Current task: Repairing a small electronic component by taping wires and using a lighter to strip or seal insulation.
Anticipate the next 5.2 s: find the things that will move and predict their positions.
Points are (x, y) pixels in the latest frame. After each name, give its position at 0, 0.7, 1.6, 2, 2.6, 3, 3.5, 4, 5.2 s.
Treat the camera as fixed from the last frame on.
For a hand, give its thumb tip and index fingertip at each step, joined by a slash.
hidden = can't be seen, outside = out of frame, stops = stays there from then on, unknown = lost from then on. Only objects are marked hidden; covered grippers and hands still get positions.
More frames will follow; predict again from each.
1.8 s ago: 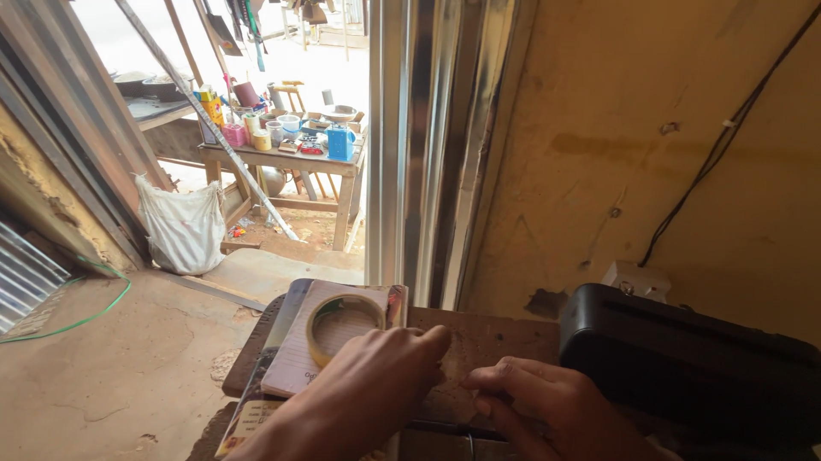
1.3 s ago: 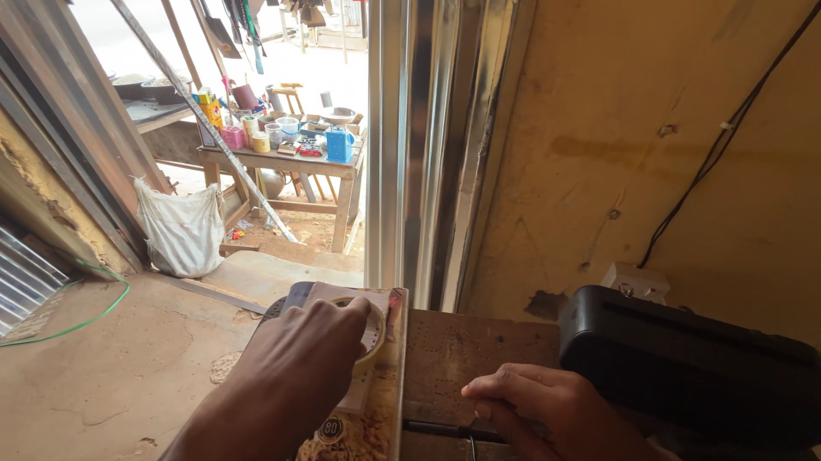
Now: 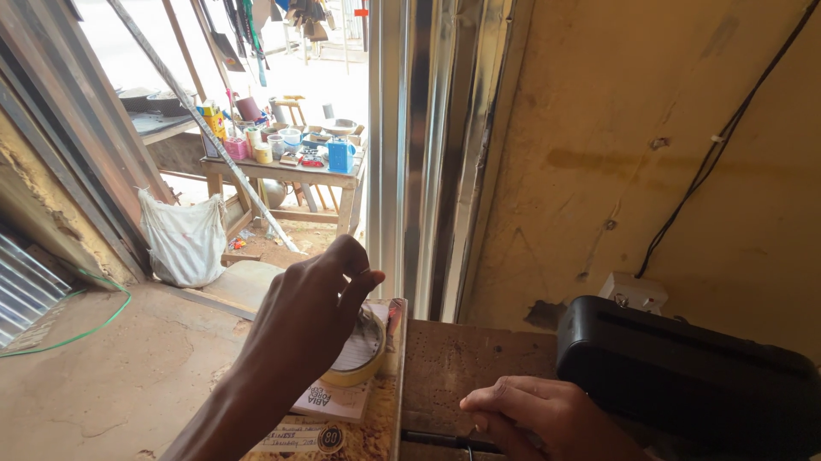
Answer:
left hand: (377, 275)/(359, 277) (370, 271)/(352, 275) (420, 327)/(411, 310) (474, 375)/(481, 345) (557, 192)/(557, 200) (622, 170)/(615, 166) (648, 268)/(599, 256) (596, 268)/(583, 273) (485, 172)/(481, 158)
right hand: (480, 427)/(472, 410) (481, 426)/(473, 410) (483, 427)/(474, 409) (505, 387)/(495, 352) (569, 262)/(562, 238) (722, 208)/(658, 151) (663, 237)/(627, 201) (629, 231)/(641, 251) (584, 276)/(550, 248)

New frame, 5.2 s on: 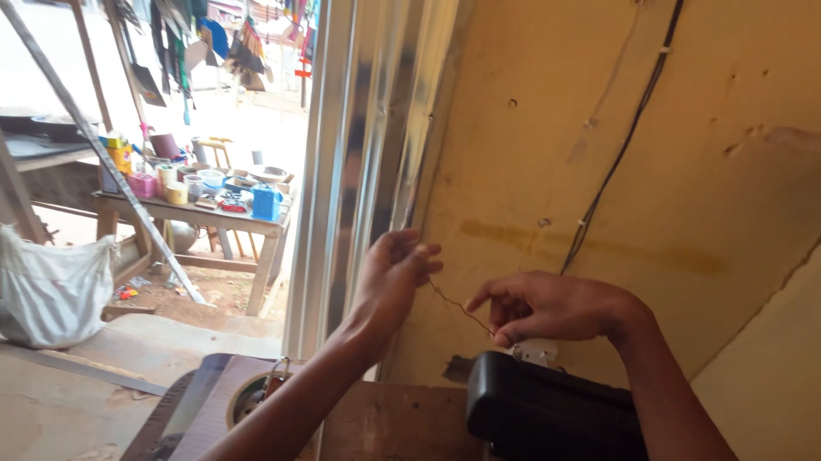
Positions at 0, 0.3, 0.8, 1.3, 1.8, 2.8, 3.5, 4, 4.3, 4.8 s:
thin bent wire: (464, 310) (457, 291) (484, 298) (499, 302) (507, 303) (495, 309) (504, 313) (507, 312) (516, 317) (510, 333)
left hand: (420, 250)/(417, 234) (412, 202)/(429, 197) (448, 219)/(462, 199) (453, 228)/(455, 206) (458, 231)/(458, 217) (451, 226)/(464, 217) (443, 231)/(447, 228) (442, 232)/(447, 231) (447, 240)/(453, 236) (440, 228)/(448, 230)
right hand: (498, 344)/(472, 317) (486, 326)/(471, 298) (471, 256)/(466, 253) (477, 272)/(464, 258) (476, 255)/(472, 254) (481, 258)/(468, 246) (471, 261)/(456, 259) (470, 264)/(459, 261) (476, 268)/(464, 268) (481, 267)/(462, 276)

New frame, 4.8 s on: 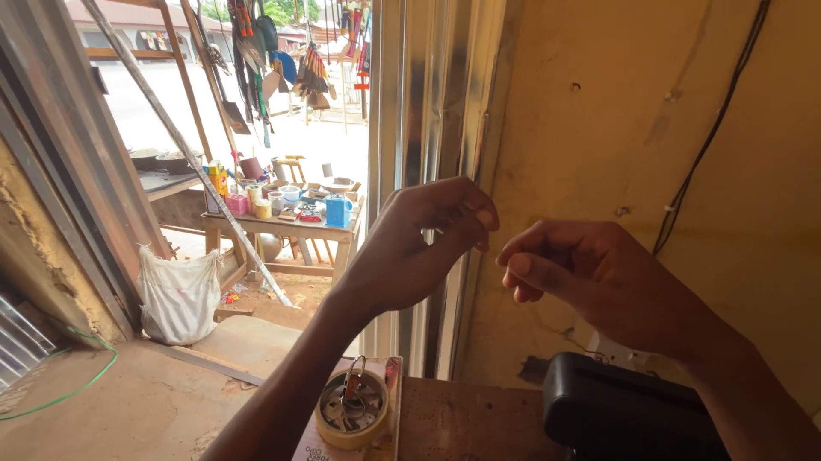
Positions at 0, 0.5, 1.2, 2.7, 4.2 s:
thin bent wire: (554, 329) (532, 331) (502, 334) stops
left hand: (475, 224)/(484, 226) (500, 224)/(503, 229) (487, 153)/(534, 136) (527, 180)/(547, 133) (465, 134)/(480, 163)
right hand: (521, 262)/(504, 273) (538, 259)/(525, 255) (621, 115)/(539, 146) (516, 186)/(513, 170) outside

